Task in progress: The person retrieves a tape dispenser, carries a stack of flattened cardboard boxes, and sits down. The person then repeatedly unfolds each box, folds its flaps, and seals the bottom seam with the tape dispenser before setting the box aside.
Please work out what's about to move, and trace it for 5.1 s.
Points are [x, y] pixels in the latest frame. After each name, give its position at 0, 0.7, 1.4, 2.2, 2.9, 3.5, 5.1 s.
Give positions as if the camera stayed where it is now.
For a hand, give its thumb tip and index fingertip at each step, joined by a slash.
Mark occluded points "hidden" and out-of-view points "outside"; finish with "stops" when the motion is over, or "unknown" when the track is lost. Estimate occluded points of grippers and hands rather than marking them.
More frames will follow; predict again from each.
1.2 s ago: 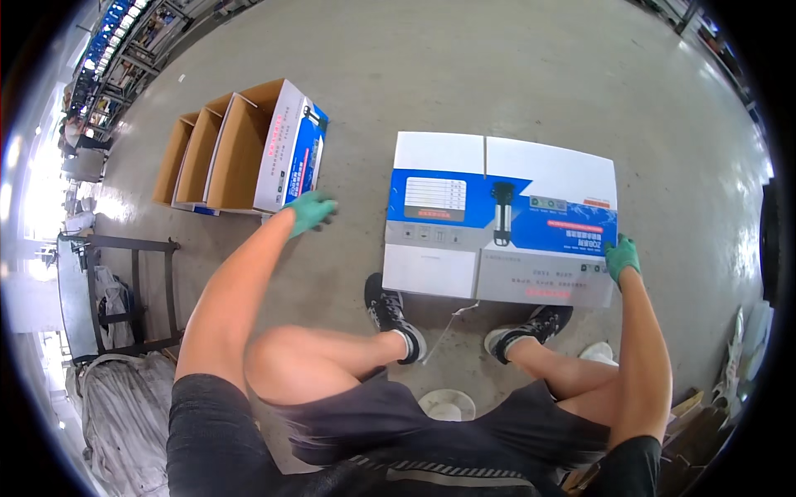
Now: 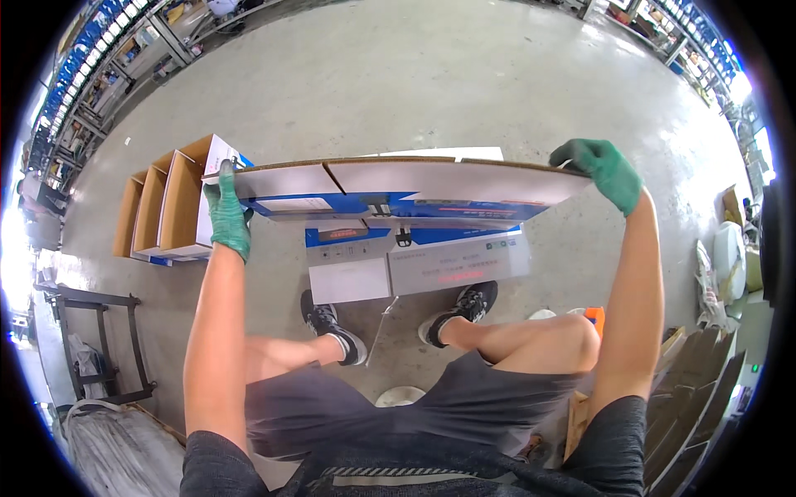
white and blue cardboard box: [404, 190] [401, 175] [394, 199] [404, 220] [405, 220] [410, 221] [390, 226]
blue and orange tape dispenser: [595, 319] [595, 319] [595, 319] hidden hidden [587, 321] [432, 195]
left hand: [221, 164]/[222, 166] [240, 142]/[265, 145] [309, 183]/[286, 160] [313, 213]/[292, 179] [313, 212]/[301, 185] [305, 206]/[294, 179] [378, 189]/[420, 211]
right hand: [570, 146]/[556, 159] [532, 155]/[538, 151] [457, 231]/[474, 215] [488, 200]/[479, 183] [489, 200]/[475, 177] [587, 334]/[608, 313] [466, 192]/[453, 174]

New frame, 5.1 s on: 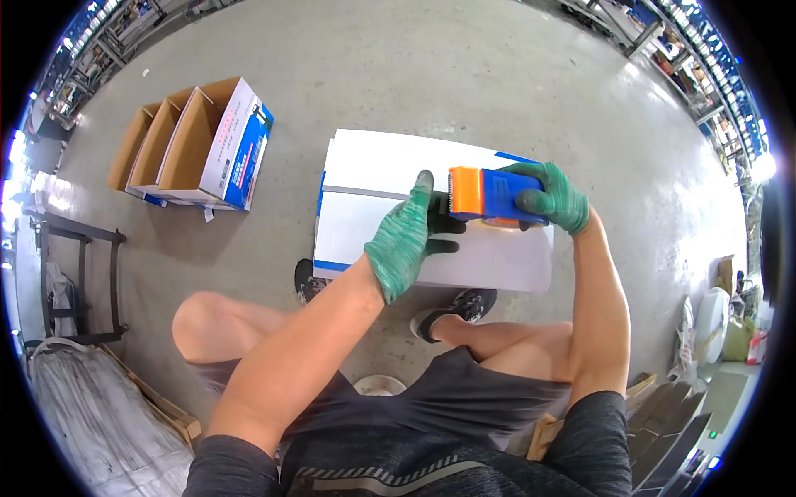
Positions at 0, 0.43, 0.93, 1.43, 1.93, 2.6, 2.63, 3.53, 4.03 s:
white and blue cardboard box: [429, 214] [429, 214] [429, 214] [438, 220] [451, 212] [452, 212] [452, 210] [442, 206] [423, 100]
blue and orange tape dispenser: [498, 196] [487, 194] [436, 188] [441, 193] [622, 227] [563, 239] [565, 242] [579, 362] hidden
left hand: [427, 172]/[458, 206] [414, 180]/[423, 187] [299, 180]/[307, 183] [371, 237]/[372, 155] [355, 248]/[377, 192] [538, 262]/[553, 223] [544, 262]/[554, 223] [340, 175]/[325, 146] [200, 137]/[269, 121]
right hand: [517, 201]/[500, 178] [505, 198]/[490, 178] [447, 191]/[448, 174] [458, 198]/[454, 182] [630, 235]/[625, 216] [555, 246]/[555, 238] [560, 252]/[559, 240] [597, 278]/[602, 268] [573, 195]/[579, 170]

